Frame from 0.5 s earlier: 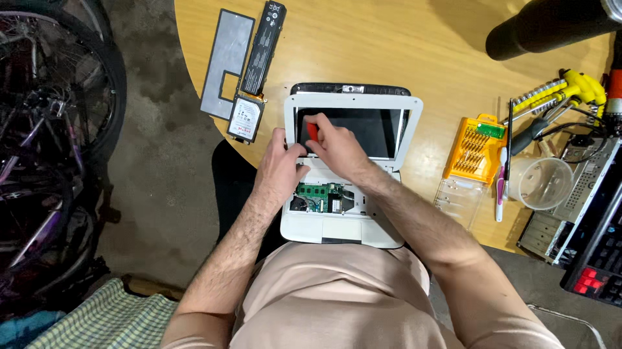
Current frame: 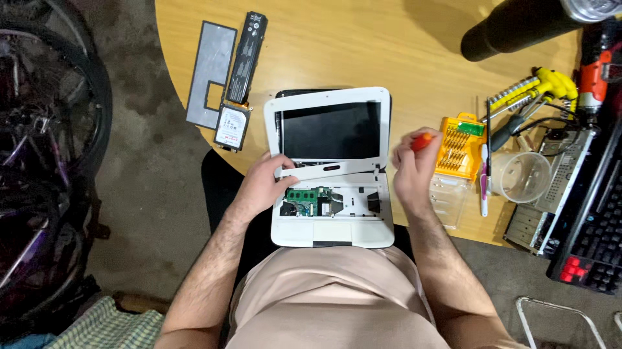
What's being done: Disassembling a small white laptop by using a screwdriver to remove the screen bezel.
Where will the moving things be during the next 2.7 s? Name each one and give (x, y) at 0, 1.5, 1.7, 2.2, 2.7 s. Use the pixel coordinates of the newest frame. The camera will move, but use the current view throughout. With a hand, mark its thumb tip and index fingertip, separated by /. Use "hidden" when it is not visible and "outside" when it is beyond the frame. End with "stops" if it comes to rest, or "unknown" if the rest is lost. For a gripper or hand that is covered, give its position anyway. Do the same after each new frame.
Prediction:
white screen bezel: (328, 134) (321, 80) (309, 93) (244, 70) outside
red-handled screwdriver: (420, 143) (393, 108) (385, 113) (391, 123) (424, 133)
left hand: (294, 181)/(292, 170) (271, 111)/(269, 106) (263, 131)/(266, 124) (218, 125)/(215, 126) (183, 55)/(182, 58)
right hand: (402, 146)/(416, 133) (376, 114)/(387, 87) (369, 118)/(378, 90) (374, 116)/(377, 107) (412, 124)/(413, 121)

